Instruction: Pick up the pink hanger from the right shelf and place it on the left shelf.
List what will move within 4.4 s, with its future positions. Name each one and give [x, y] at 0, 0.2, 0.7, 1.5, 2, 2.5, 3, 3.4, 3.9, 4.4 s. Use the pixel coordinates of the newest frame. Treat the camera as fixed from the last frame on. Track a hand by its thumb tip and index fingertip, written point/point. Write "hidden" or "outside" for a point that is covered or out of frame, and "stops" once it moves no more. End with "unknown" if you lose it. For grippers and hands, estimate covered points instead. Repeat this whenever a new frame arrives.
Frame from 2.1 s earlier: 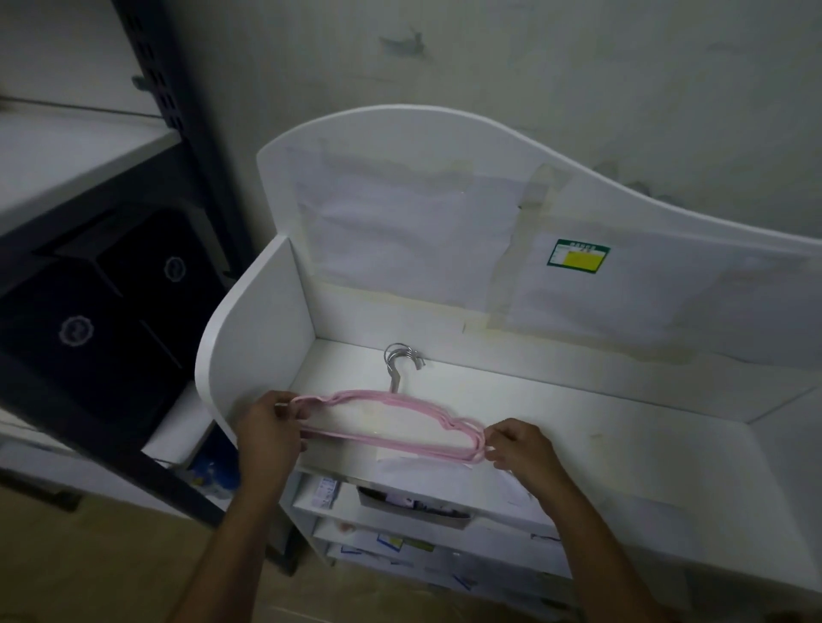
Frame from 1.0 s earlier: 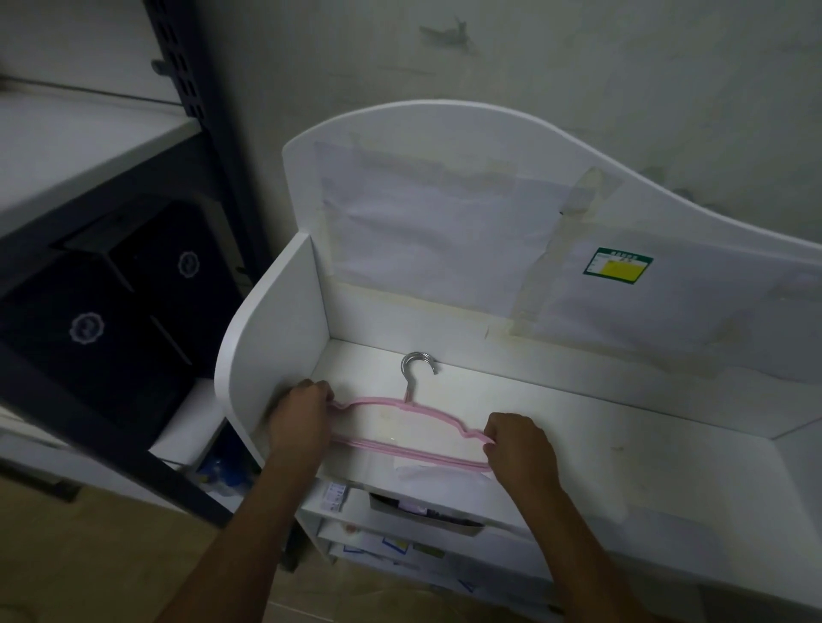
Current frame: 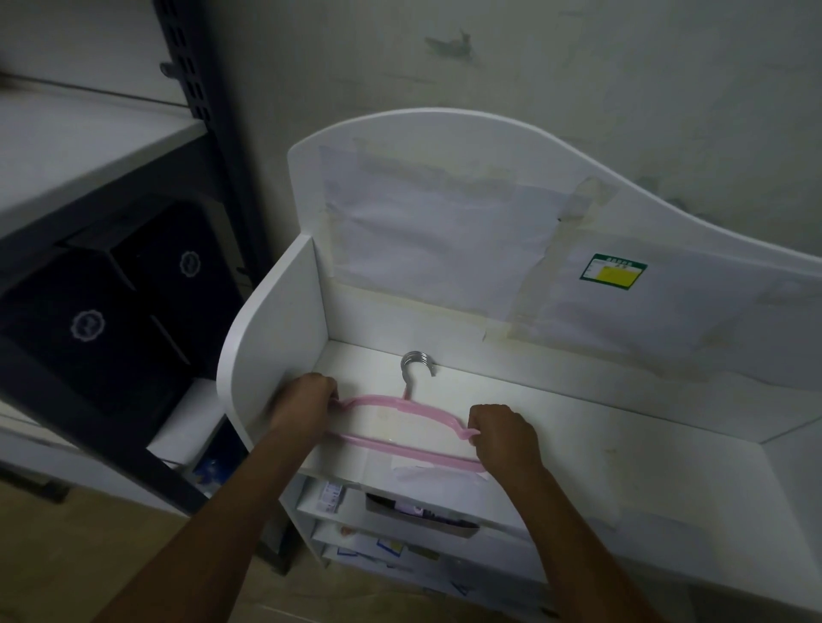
pink hanger: [403, 430] [403, 429] [402, 429] [399, 409] [399, 409] [399, 409] hidden hidden hidden hidden
left hand: [320, 403]/[333, 398] [323, 404]/[336, 401] [327, 402]/[336, 399] [513, 491]/[497, 442] outside outside outside outside outside outside
right hand: [479, 433]/[476, 433] [478, 435]/[473, 436] [480, 434]/[474, 436] [679, 503]/[685, 464] outside outside outside outside outside outside

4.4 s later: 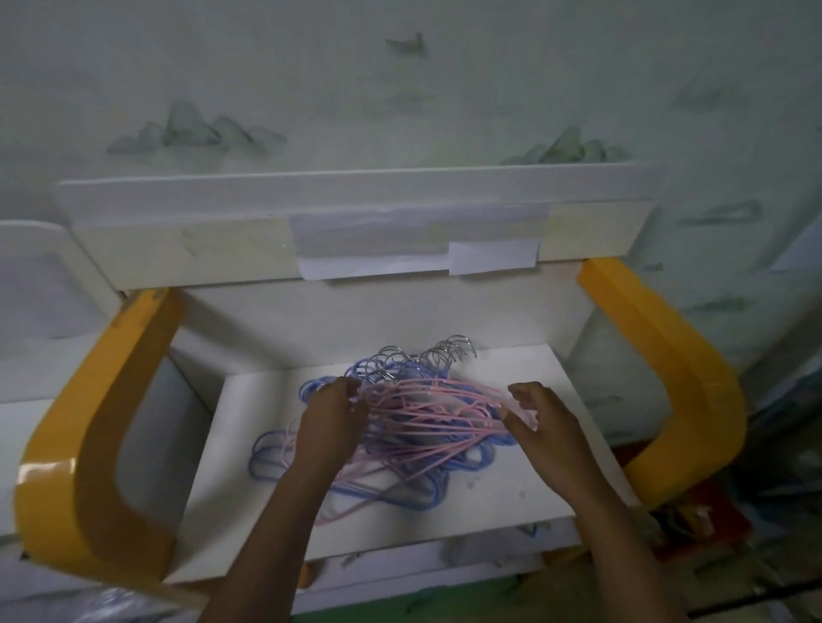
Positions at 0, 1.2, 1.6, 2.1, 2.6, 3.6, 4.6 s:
pink hanger: [434, 401] [439, 401] [427, 381] [392, 375] [393, 370] [391, 365] [382, 358]
pink hanger: hidden hidden [445, 426] [435, 427] [439, 416] [434, 407] [429, 403]
left hand: [360, 401]/[358, 387] [377, 404]/[383, 400] [340, 397]/[348, 395] [300, 409]/[311, 403] [300, 402]/[309, 394] [293, 399]/[304, 393] [283, 389]/[295, 383]
right hand: [502, 412]/[510, 388] [549, 399]/[553, 381] [547, 401]/[550, 385] [527, 433]/[524, 438] [541, 417]/[540, 432] [533, 399]/[540, 404] [492, 391]/[511, 398]

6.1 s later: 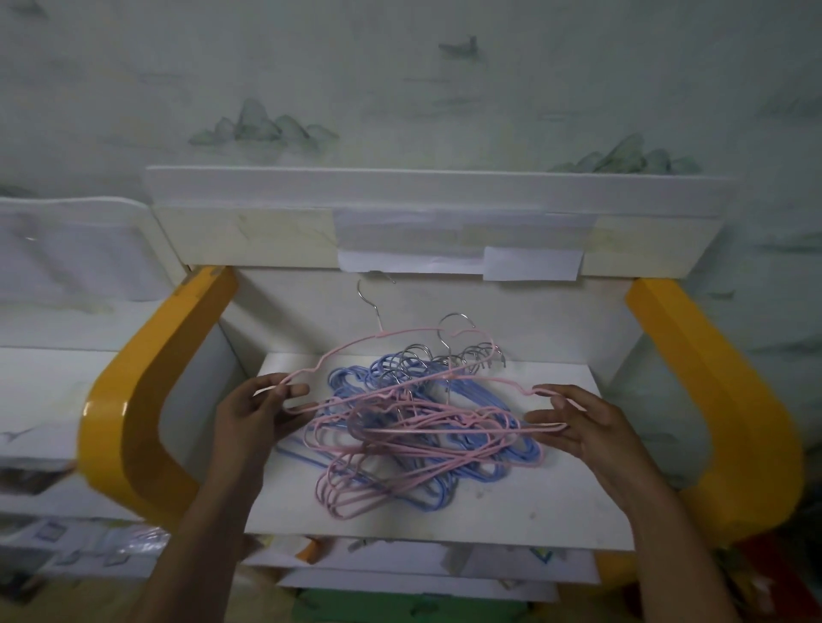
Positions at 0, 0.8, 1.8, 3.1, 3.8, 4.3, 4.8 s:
pink hanger: [388, 362] [38, 495] outside outside outside outside outside
pink hanger: [443, 405] [72, 593] outside outside outside outside hidden
left hand: [280, 388]/[291, 382] outside outside outside outside outside outside
right hand: [554, 396]/[536, 393] [267, 549]/[298, 488] outside outside outside outside outside

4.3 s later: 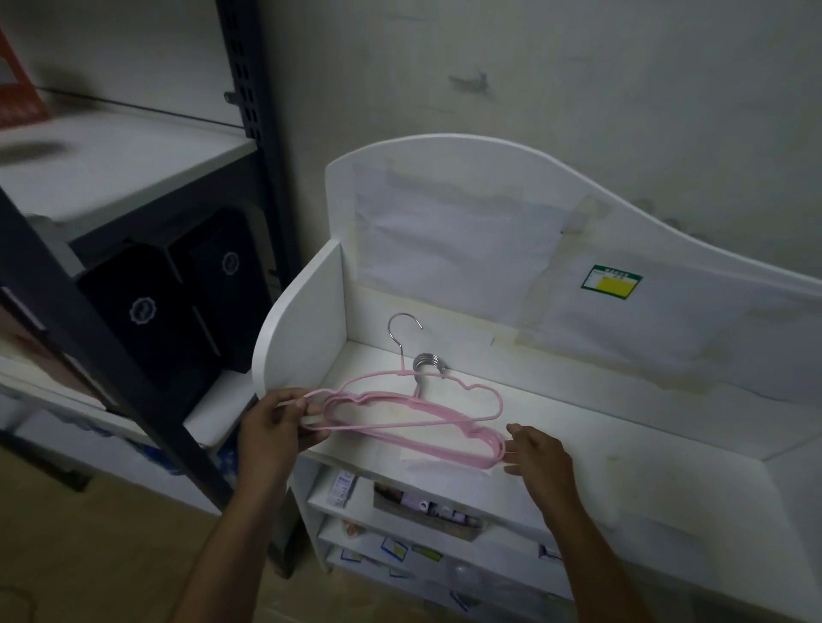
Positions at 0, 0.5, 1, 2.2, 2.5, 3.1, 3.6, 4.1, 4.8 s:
pink hanger: [401, 398] [416, 419] [414, 424] [414, 424] [415, 423] [411, 423] [411, 423] [411, 423] hidden
left hand: [298, 403]/[310, 399] [325, 404]/[336, 399] [322, 418]/[333, 405] [346, 396]/[350, 392] [343, 398]/[349, 392] [407, 414]/[412, 395] [661, 619]/[655, 573] outside outside
right hand: [519, 431]/[506, 434] [512, 438]/[507, 441] [500, 444]/[508, 441] [492, 435]/[485, 439] [492, 433]/[485, 434] [572, 463]/[580, 445] outside outside outside

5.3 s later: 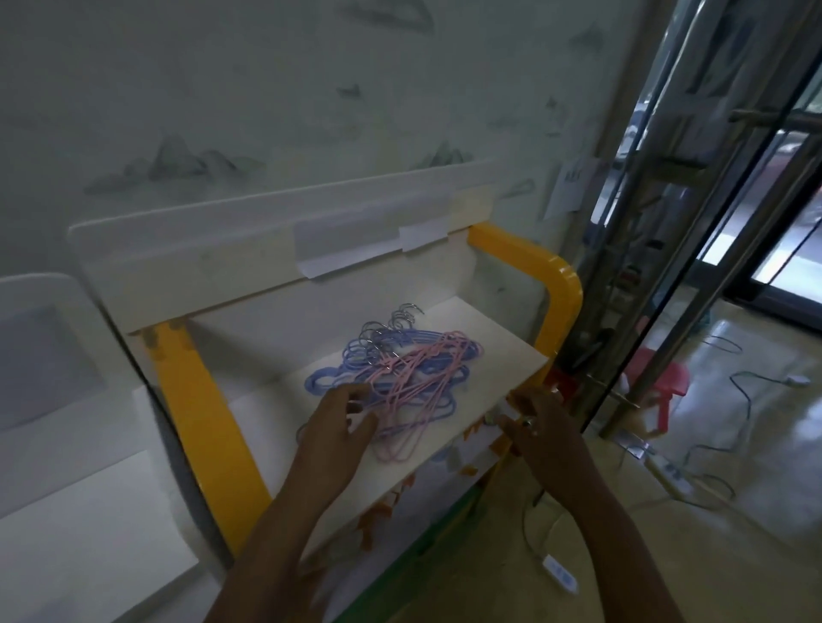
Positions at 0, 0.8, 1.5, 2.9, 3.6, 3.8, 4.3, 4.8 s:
pink hanger: hidden [416, 369] [431, 351] [382, 326] [323, 321] [257, 367] outside hidden
pink hanger: hidden hidden hidden [430, 356] [398, 355] [357, 400] outside outside
left hand: [372, 414]/[370, 392] [384, 389]/[385, 393] [396, 362]/[403, 362] [330, 373]/[340, 367] [245, 404]/[254, 392] [142, 499]/[151, 479] unknown
right hand: [498, 420]/[510, 396] [487, 348]/[484, 332] [498, 328]/[495, 315] [469, 323]/[470, 324] [456, 307]/[438, 317] [422, 339]/[418, 341] [306, 480]/[300, 486] outside

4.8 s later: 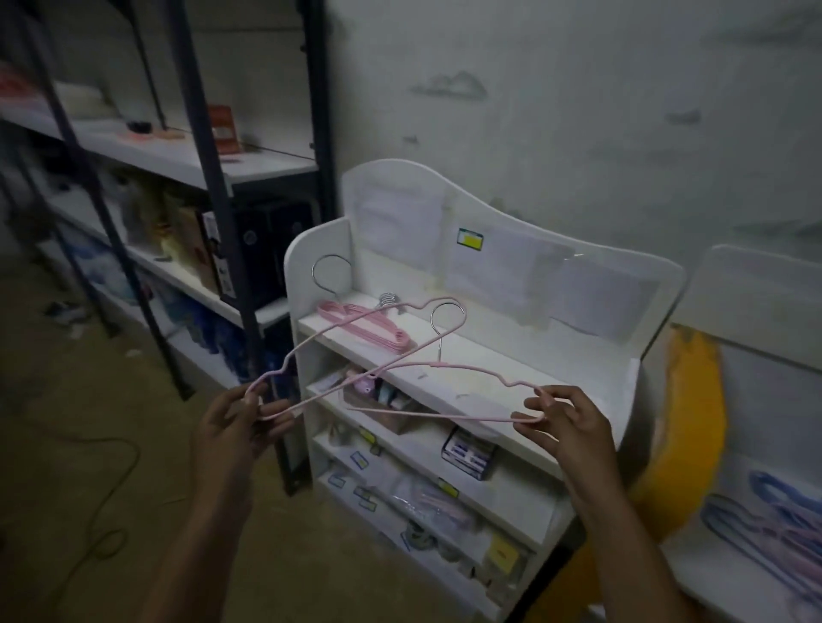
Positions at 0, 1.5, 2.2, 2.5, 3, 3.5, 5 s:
pink hanger: [356, 348] [323, 259] [348, 285] [357, 304] [364, 318] [365, 320] [366, 326]
pink hanger: [439, 392] [360, 292] [351, 303] [351, 303] hidden hidden hidden
left hand: [250, 395]/[267, 385] [267, 260]/[276, 260] [300, 273]/[306, 276] [313, 284]/[319, 289] [319, 296]/[325, 297] [317, 298]/[330, 297] [335, 304]/[341, 305]
right hand: [544, 396]/[538, 393] [406, 306]/[406, 309] [415, 334]/[413, 335] [420, 333]/[415, 335] [407, 339]/[411, 335] [408, 337]/[409, 342] [392, 328]/[400, 329]

